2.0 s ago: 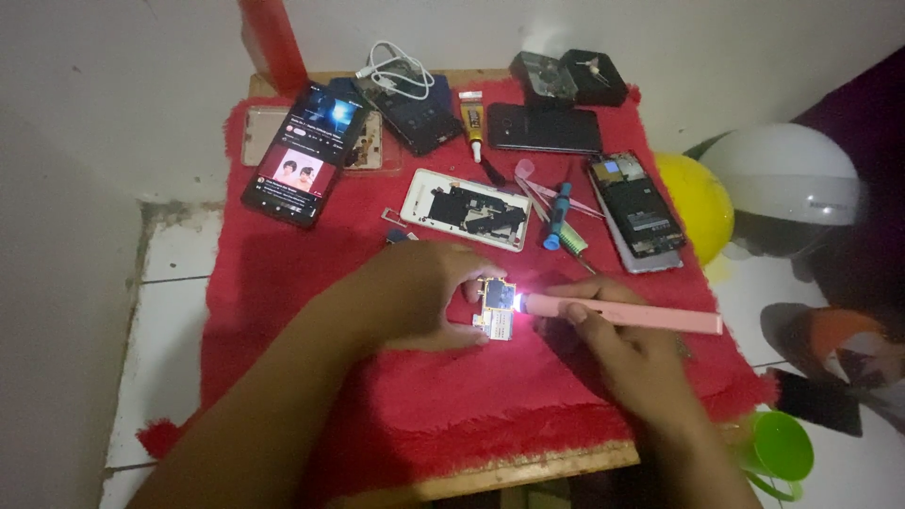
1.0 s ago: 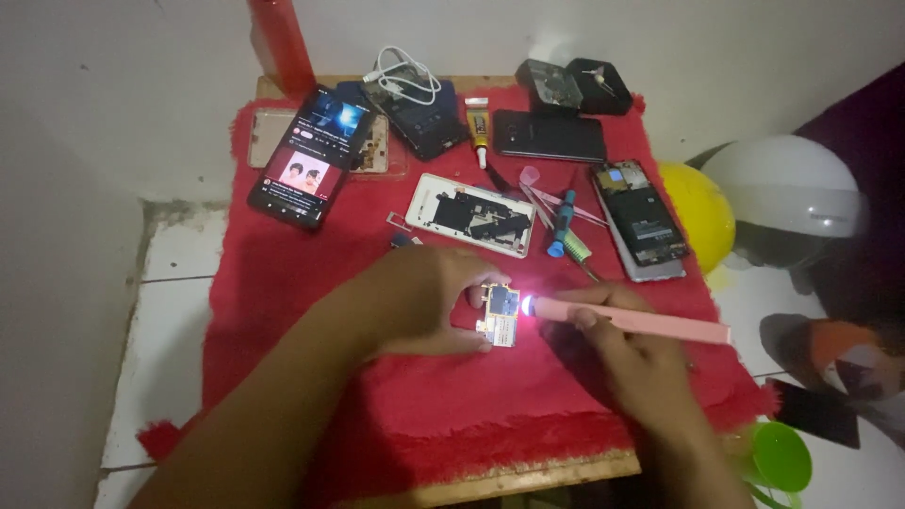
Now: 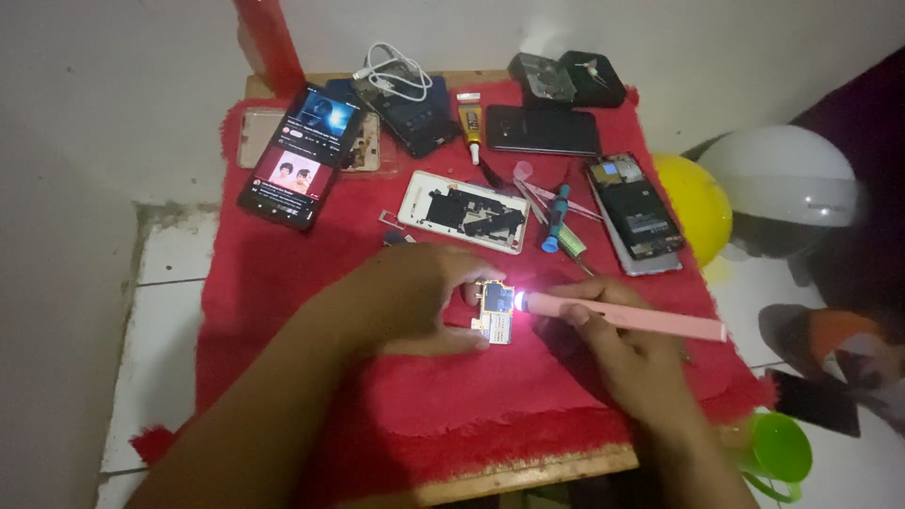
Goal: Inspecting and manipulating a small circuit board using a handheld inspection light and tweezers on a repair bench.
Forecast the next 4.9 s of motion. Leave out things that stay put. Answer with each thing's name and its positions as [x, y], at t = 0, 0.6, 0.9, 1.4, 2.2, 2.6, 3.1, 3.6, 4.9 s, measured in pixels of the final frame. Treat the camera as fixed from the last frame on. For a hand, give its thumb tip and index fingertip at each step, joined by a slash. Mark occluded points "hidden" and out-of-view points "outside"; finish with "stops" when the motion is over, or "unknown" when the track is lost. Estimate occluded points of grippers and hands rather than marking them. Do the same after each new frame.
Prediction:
pink pen tool with lighted tip: [622, 317] [581, 403] [575, 384] stops
right hand: [569, 302]/[549, 297] [547, 378]/[547, 344] [549, 371]/[546, 329] [545, 377]/[547, 332] [547, 380]/[544, 335] [549, 376]/[544, 332] [550, 374]/[544, 327] [548, 380]/[542, 328] [548, 381]/[546, 329]

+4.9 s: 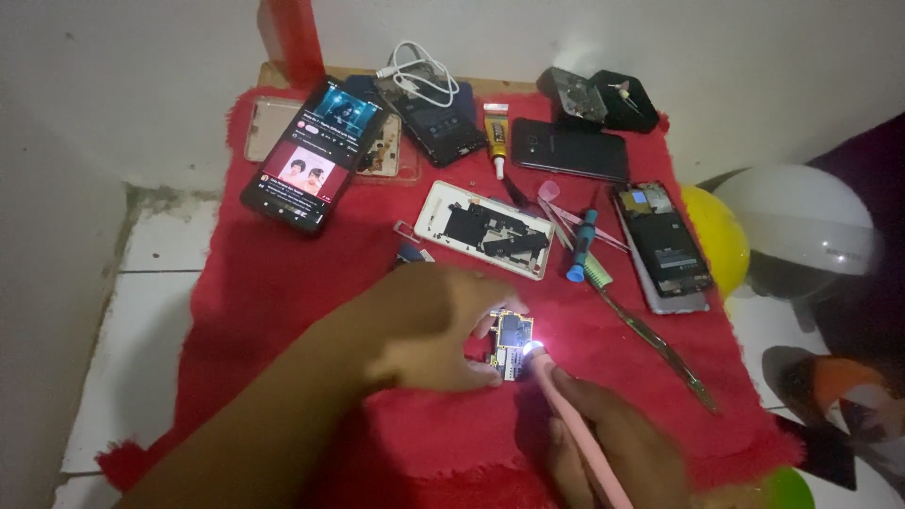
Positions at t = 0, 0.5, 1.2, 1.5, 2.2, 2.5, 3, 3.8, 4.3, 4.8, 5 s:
pink pen tool with lighted tip: [583, 431] [581, 429] [578, 431] [578, 433] [579, 434] [581, 435] [580, 436] [583, 432] [583, 427] [634, 420] [688, 421]
left hand: [497, 386]/[521, 315] [495, 380]/[522, 309] [492, 379]/[534, 297] [492, 379]/[530, 304] [494, 384]/[528, 305] [495, 382]/[524, 304] [498, 384]/[524, 305] [492, 386]/[521, 304] [491, 380]/[519, 297] [489, 378]/[516, 307] [492, 377]/[522, 295]
right hand: [556, 420]/[555, 362] [557, 420]/[552, 364] [551, 412]/[547, 363] [550, 417]/[547, 361] [555, 424]/[550, 364] [559, 421]/[553, 364] [551, 419]/[553, 362] [552, 417]/[551, 362] [552, 416]/[552, 358] [584, 355]/[558, 358] [601, 377]/[607, 350]

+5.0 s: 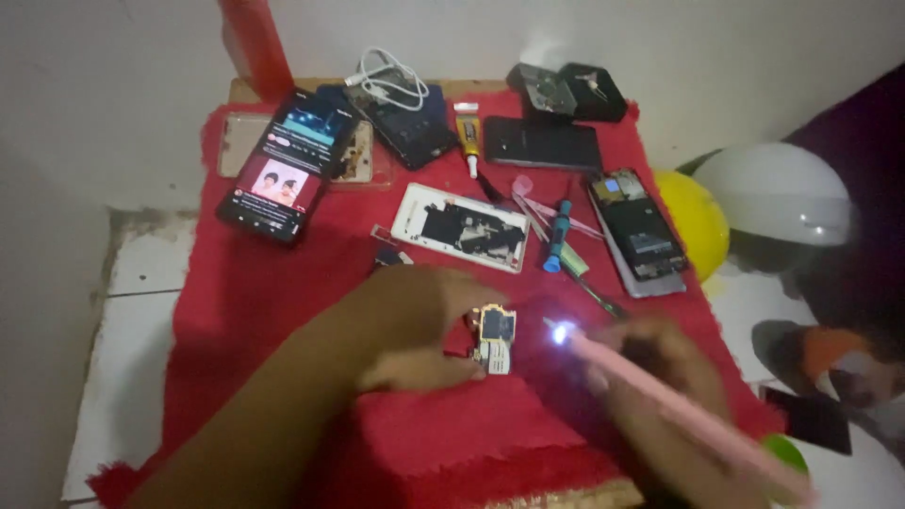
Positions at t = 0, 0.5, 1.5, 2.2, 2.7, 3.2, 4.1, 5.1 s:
pink pen tool with lighted tip: [676, 409] [649, 337] [641, 321] [640, 326] [638, 330] [638, 324] [630, 329] [635, 314]
right hand: [589, 372]/[594, 344] [567, 321]/[553, 321] [571, 308]/[544, 314] [564, 312]/[547, 321] [553, 317]/[544, 320] [563, 310]/[548, 314] [553, 317]/[549, 311] [581, 303]/[552, 296]

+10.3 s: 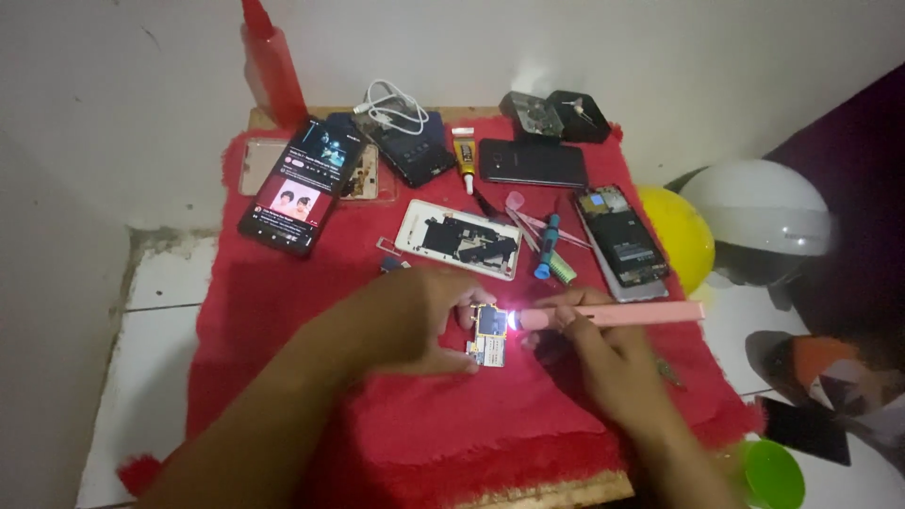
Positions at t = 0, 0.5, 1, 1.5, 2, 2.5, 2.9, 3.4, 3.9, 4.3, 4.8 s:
small phone circuit board: [489, 335] [491, 330] [492, 320] [510, 325] [521, 321] [510, 307] [511, 308] [517, 309] stops
pink pen tool with lighted tip: [608, 315] [609, 311] [681, 359] [688, 406] [655, 390] [648, 396] [668, 395] [675, 400] [672, 394] [664, 384] [661, 380]
left hand: [468, 374]/[485, 305] [467, 372]/[489, 300] [456, 360]/[505, 286] [504, 355]/[531, 287] [515, 340]/[529, 322] [509, 326]/[510, 274] [502, 328]/[515, 273] [504, 328]/[523, 282] [516, 336]/[527, 294] [514, 336]/[520, 291] [509, 337]/[521, 289]
right hand: [562, 306]/[535, 310] [564, 303]/[537, 309] [612, 327]/[605, 309] [634, 376]/[611, 350] [629, 379]/[604, 349] [599, 367]/[582, 345] [605, 372]/[589, 352] [630, 370]/[596, 356] [632, 364]/[602, 352] [630, 367]/[603, 345] [625, 363]/[592, 339]

